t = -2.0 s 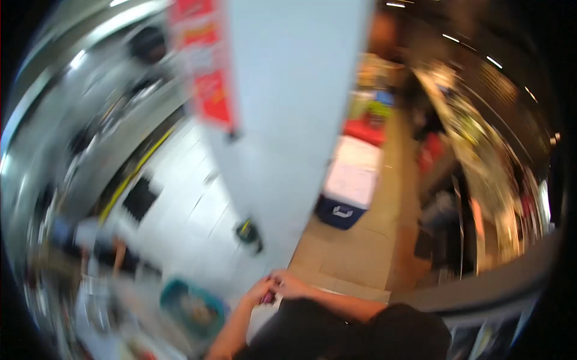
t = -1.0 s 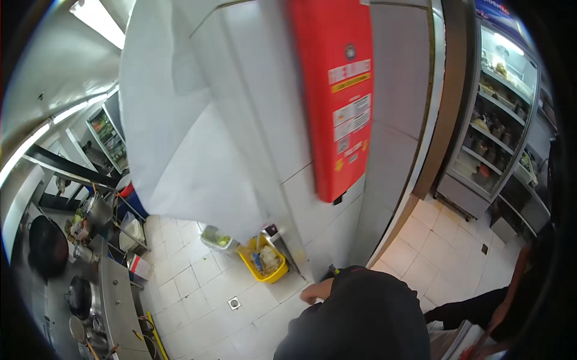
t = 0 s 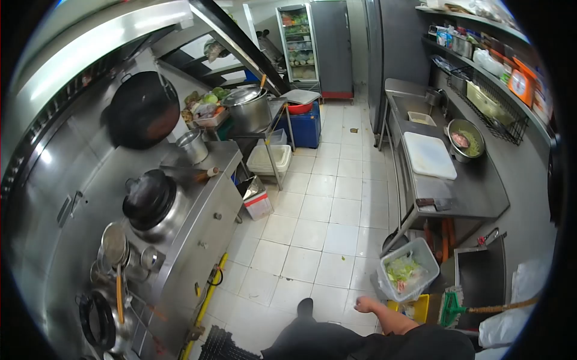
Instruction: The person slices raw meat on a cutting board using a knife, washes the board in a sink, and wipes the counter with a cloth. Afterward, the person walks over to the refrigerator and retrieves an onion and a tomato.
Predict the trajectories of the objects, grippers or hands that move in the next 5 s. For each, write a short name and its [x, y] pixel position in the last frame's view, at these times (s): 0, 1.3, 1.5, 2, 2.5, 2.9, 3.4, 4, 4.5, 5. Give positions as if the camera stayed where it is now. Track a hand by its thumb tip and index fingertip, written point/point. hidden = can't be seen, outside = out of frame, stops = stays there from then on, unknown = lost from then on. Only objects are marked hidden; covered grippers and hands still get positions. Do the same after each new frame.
red onion: hidden hidden hidden [316, 97] [318, 68] [315, 66] hidden hidden hidden [326, 90]
tomato: hidden hidden hidden hidden [319, 66] [314, 64] [304, 57] [293, 49] [294, 47] hidden
glass refrigerator door: [298, 45] [298, 45] [298, 45] [298, 45] [298, 45] [299, 41] [290, 35] [276, 35] stops
left hand: [272, 356]/[273, 355] [301, 144]/[298, 146] [313, 95]/[313, 97] [319, 94]/[319, 96] [320, 65]/[320, 66] [314, 63]/[314, 65] [313, 46]/[312, 46] [291, 47]/[289, 47] [293, 48]/[288, 47] [321, 90]/[323, 90]
right hand: [355, 302]/[360, 302] [353, 42]/[358, 45] [352, 42]/[357, 43] [342, 32]/[343, 34] [315, 38]/[315, 38] [307, 32]/[311, 31] [310, 37]/[309, 36] [307, 50]/[307, 50] [303, 55]/[303, 56] [321, 78]/[320, 80]

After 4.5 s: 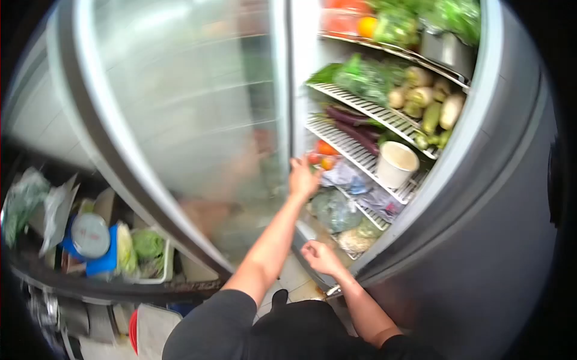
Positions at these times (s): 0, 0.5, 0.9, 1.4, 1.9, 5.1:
left hand: [320, 168]/[305, 151] outside outside unknown
right hand: [305, 249]/[307, 248] [286, 342]/[288, 337] outside/[198, 359] unknown

